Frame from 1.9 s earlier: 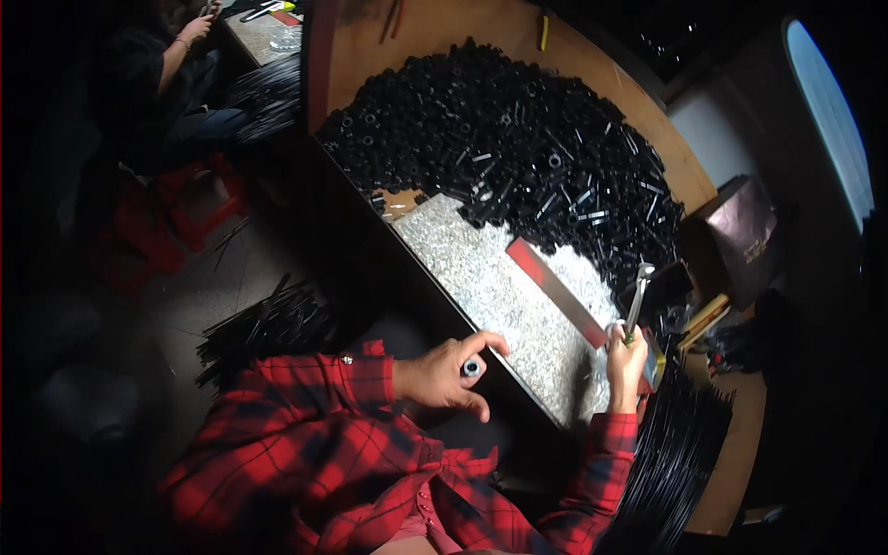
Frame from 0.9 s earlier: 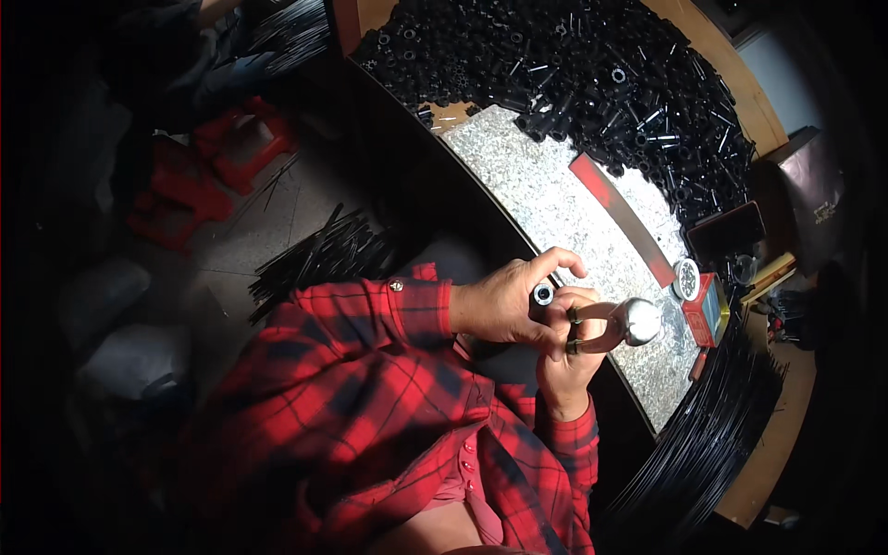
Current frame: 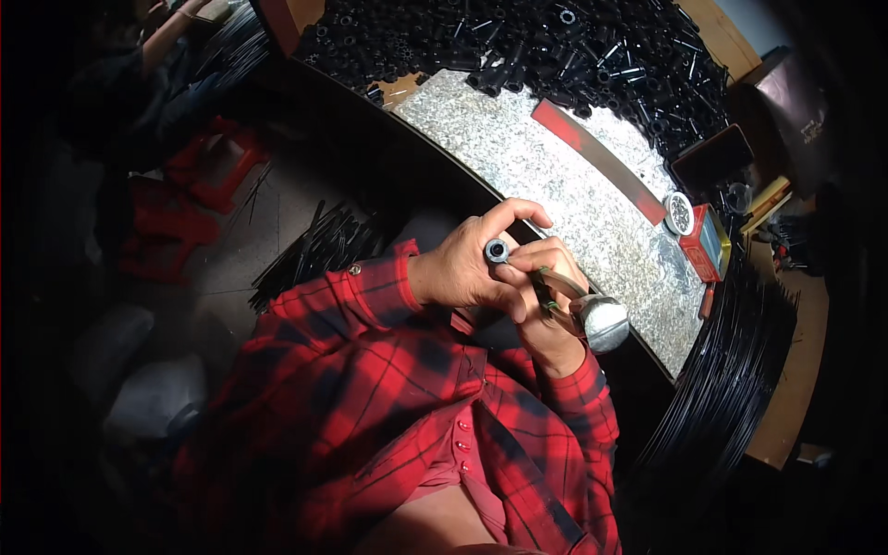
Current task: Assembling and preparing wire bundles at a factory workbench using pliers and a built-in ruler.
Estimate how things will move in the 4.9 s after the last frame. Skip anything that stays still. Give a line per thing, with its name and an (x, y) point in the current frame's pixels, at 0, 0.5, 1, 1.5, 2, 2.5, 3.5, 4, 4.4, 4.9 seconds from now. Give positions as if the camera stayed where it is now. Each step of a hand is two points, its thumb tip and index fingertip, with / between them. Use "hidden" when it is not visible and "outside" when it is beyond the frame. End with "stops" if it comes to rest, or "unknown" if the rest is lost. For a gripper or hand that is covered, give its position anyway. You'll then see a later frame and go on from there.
green-handled steel pliers: (563, 298) (566, 234) (546, 275) (555, 267) (561, 287) (552, 296) (553, 297) (612, 262) (638, 279) (638, 279)
rib assembly with black plastic hub: (497, 251) (481, 239) (475, 209) (499, 227) (491, 222) (498, 229) (489, 230) (360, 77) (211, 27) hidden
left hand: (530, 317)/(547, 222) (500, 320)/(528, 203) (517, 283)/(515, 182) (543, 289)/(529, 199) (541, 286)/(527, 193) (536, 285)/(529, 212) (529, 283)/(524, 218) (308, 67)/(400, 69) (237, 23)/(278, 14) (377, 178)/(378, 176)
right hand: (501, 270)/(517, 265) (508, 277)/(531, 253) (572, 307)/(574, 245) (587, 291)/(603, 244) (587, 313)/(592, 247) (589, 328)/(581, 269) (581, 332)/(578, 271) (601, 293)/(629, 255) (696, 331)/(703, 334) (712, 385)/(716, 387)

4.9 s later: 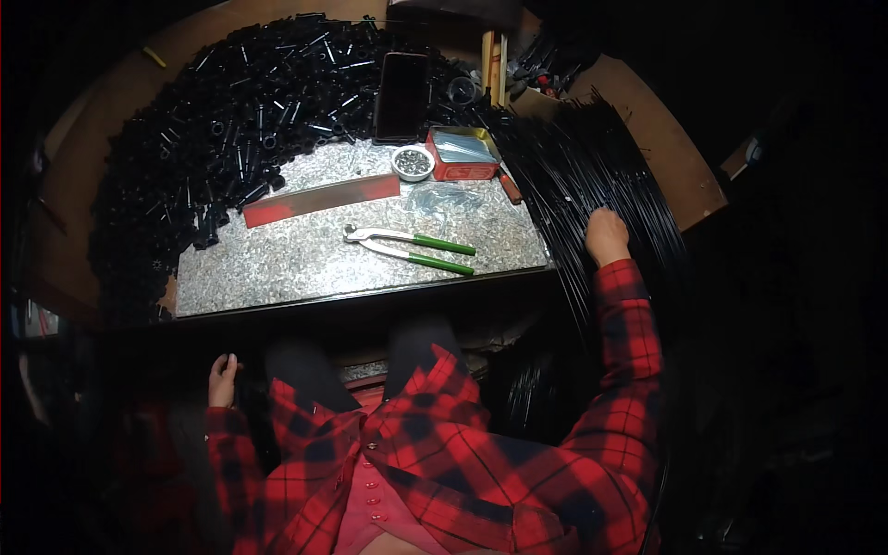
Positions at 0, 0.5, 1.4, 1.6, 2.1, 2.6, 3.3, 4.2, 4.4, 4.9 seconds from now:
bundle of thin black metal ribs: hidden (592, 213) (515, 76) (376, 130) (254, 193) (231, 217) (242, 207) (262, 207) (286, 208) (317, 247)
left hand: (228, 357)/(229, 355) (311, 373)/(313, 367) (328, 302)/(287, 246) (284, 206)/(209, 144) (318, 251)/(225, 162) (228, 200)/(225, 184) (262, 201)/(265, 188) (275, 188)/(278, 161) (279, 173)/(288, 159) (320, 250)/(336, 221)
right hand: (594, 228)/(600, 225) (592, 211)/(602, 209) (512, 93)/(527, 107) (410, 146)/(432, 152) (279, 227)/(286, 203) (388, 297)/(382, 273) (572, 191)/(580, 195) (351, 302)/(336, 284) (371, 335)/(353, 318) (359, 326)/(358, 328)

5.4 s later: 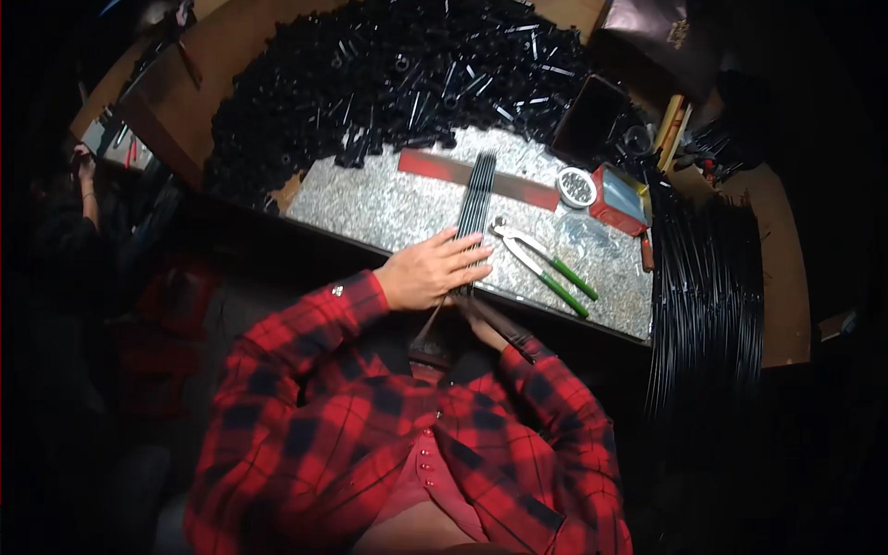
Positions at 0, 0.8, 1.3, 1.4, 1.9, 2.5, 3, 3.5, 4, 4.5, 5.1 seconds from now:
bundle of thin black metal ribs: (469, 243) (465, 238) (463, 236) (464, 234) (465, 228) (474, 229) (468, 229) (469, 225) hidden hidden hidden
left hand: (458, 302)/(486, 265) (450, 293)/(483, 242) (450, 284)/(483, 230) (449, 285)/(483, 231) (457, 281)/(484, 227) (463, 286)/(492, 236) (464, 292)/(486, 224) (461, 295)/(485, 226) unknown
right hand: (456, 300)/(453, 284) (470, 303)/(480, 278) (457, 287)/(462, 277) (459, 286)/(463, 279) (456, 285)/(454, 276) (457, 291)/(456, 280) (600, 210)/(604, 198) (635, 203)/(637, 201) (571, 176)/(558, 162) (539, 179)/(528, 165) (537, 179)/(526, 163)

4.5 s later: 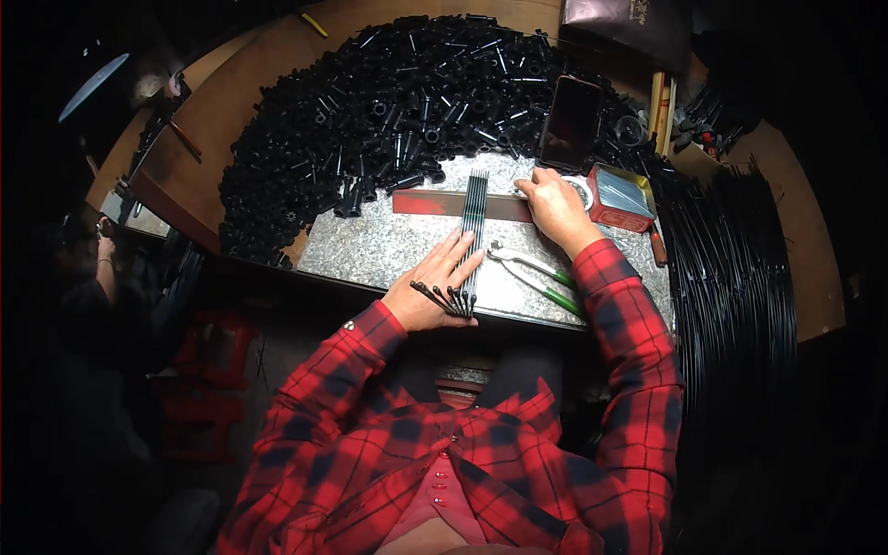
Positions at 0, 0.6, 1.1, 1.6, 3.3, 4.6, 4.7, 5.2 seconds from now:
right hand: (533, 196)/(520, 184) (531, 196)/(518, 182) (530, 196)/(516, 183) (531, 196)/(516, 182) (527, 195)/(513, 181) (525, 194)/(511, 182) (522, 193)/(509, 182) (520, 183)/(512, 178)

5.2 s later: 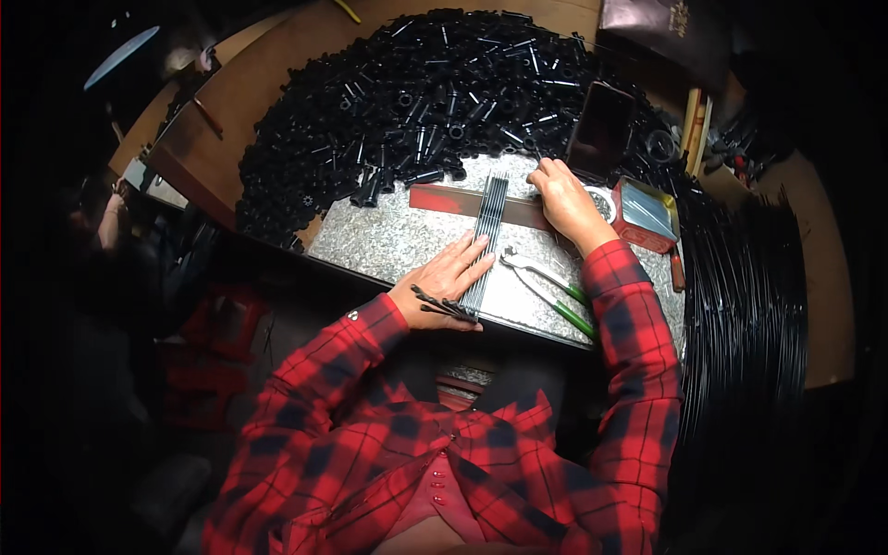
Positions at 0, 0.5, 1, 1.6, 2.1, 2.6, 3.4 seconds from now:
right hand: (543, 189)/(535, 183) (528, 186)/(523, 176) (668, 219)/(670, 215) (576, 190)/(566, 181) (551, 195)/(539, 183) (549, 195)/(537, 181) (540, 194)/(534, 184)

